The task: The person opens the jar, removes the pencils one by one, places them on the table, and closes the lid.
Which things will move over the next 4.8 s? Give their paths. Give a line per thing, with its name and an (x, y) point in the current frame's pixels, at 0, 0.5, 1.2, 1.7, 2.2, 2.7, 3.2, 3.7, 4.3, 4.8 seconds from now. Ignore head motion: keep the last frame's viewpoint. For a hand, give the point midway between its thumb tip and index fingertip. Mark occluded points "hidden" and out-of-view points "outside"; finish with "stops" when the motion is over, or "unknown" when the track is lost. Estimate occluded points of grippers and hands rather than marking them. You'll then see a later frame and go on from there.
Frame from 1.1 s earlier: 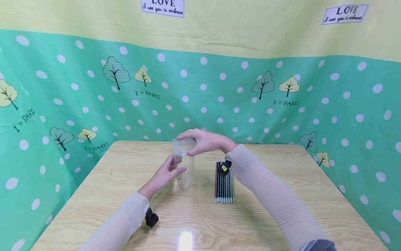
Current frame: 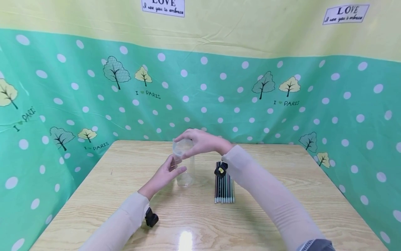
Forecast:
right hand: (175, 150) (172, 150) (180, 146) (177, 148) (175, 145) (181, 145) (181, 147) (178, 149) (178, 142) (182, 145)

